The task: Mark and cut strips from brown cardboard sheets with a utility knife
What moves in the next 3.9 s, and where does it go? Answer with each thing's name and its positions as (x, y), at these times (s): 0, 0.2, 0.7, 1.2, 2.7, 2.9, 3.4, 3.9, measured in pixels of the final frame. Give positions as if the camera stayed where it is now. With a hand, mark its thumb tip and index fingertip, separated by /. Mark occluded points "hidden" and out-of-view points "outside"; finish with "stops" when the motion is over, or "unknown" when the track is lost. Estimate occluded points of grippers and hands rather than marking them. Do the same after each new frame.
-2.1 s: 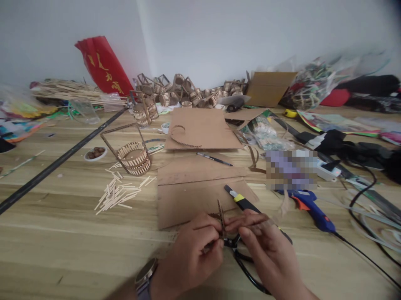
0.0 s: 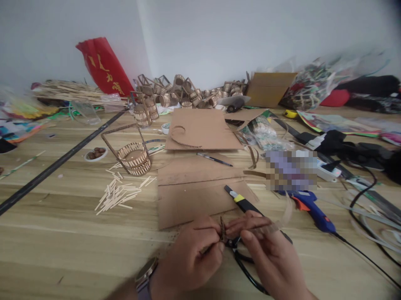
long cardboard strip: (286, 214) (303, 231) (290, 229) (287, 221) (258, 212) (307, 233) (313, 235) (293, 213)
left hand: (221, 240)/(216, 261) (233, 252)/(220, 254) (220, 239)/(217, 258) (222, 239)/(220, 242) (215, 232)/(213, 240) (216, 230)/(216, 244) (214, 231)/(216, 243) (210, 225)/(221, 225)
right hand: (241, 229)/(235, 233) (239, 235)/(237, 240) (235, 235)/(231, 239) (234, 234)/(231, 238) (232, 229)/(226, 229) (236, 235)/(228, 234) (242, 234)/(233, 234) (249, 229)/(242, 235)

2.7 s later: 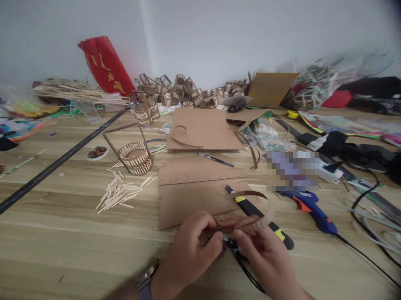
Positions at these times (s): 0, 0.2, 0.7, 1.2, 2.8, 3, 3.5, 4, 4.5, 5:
long cardboard strip: (260, 212) (311, 234) (317, 237) (297, 214) (319, 174) (312, 180) (295, 135) hidden hidden hidden
curled thin cardboard strip: (174, 137) (174, 137) (174, 137) (174, 137) (178, 125) (178, 125) (161, 132) (158, 148) stops
black and yellow utility knife: (254, 212) (254, 212) (254, 212) (254, 212) (254, 212) (254, 212) (254, 212) (240, 201) (252, 211) (278, 207)
cardboard sheet with pen lines: (199, 201) (199, 201) (199, 201) (199, 201) (199, 201) (199, 201) (199, 201) (209, 200) (208, 199) (209, 202)
left hand: (216, 232)/(214, 240) (218, 230)/(218, 244) (216, 231)/(217, 243) (212, 225)/(223, 226) (195, 135)/(194, 134) (199, 142)/(195, 138) (169, 145)/(166, 146) (202, 203)/(198, 193) (196, 218)/(198, 200) (190, 222)/(195, 204)
right hand: (234, 229)/(228, 229) (238, 235)/(230, 234) (244, 235)/(235, 235) (251, 229)/(245, 236) (280, 194)/(267, 193) (289, 199)/(276, 198) (289, 150)/(284, 156) (248, 214)/(249, 216) (258, 219)/(257, 214) (270, 233)/(267, 230)

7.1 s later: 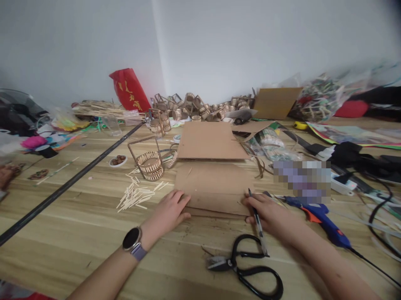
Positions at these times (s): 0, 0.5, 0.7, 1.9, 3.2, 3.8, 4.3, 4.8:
pen: (258, 223) (258, 226) (258, 226) (260, 226) (271, 222) stops
left hand: (188, 213)/(190, 199) (183, 206)/(186, 200) (182, 208)/(186, 199) (179, 211)/(181, 205) (175, 206)/(182, 202) (170, 207)/(181, 202) (167, 207)/(178, 202) (166, 205)/(178, 202)
right hand: (249, 216)/(242, 208) (252, 210)/(244, 214) (251, 211)/(243, 214) (250, 212)/(242, 214) (265, 210)/(258, 215) unknown

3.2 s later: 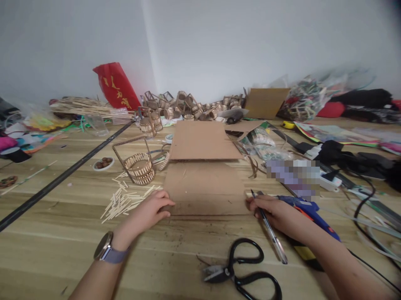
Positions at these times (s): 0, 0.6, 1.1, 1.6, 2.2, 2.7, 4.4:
left hand: (167, 212)/(175, 207) (162, 214)/(174, 208) (159, 213)/(171, 208) (157, 212)/(171, 207) (157, 211)/(170, 208) (156, 212)/(170, 208) (172, 207)/(195, 205)

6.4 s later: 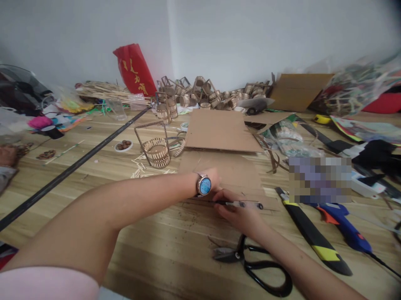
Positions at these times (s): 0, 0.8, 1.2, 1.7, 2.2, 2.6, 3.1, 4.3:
pen: (239, 204) (263, 202) (296, 205) (313, 208) (238, 205) (238, 204) (337, 209) (284, 219)
right hand: (217, 205)/(214, 204) (244, 205)/(241, 207) (270, 207)/(271, 212) (275, 204)/(272, 205) (219, 205)/(216, 204) (221, 205)/(219, 205) (296, 205)/(295, 208) (278, 212)/(263, 209)

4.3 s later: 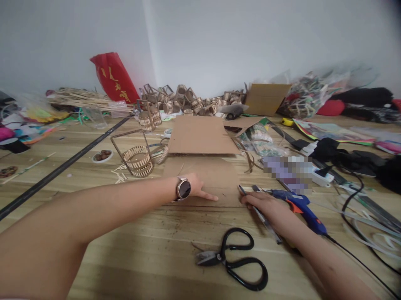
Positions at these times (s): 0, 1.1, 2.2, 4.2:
pen: (259, 214) (216, 205) (238, 202) (236, 207)
left hand: (185, 191)/(216, 199) (200, 196)/(201, 192) (193, 191)/(212, 200) (169, 202)/(174, 202)
right hand: (254, 209)/(242, 208) (200, 207)/(196, 209) (223, 207)/(217, 206) (213, 197)/(208, 200)

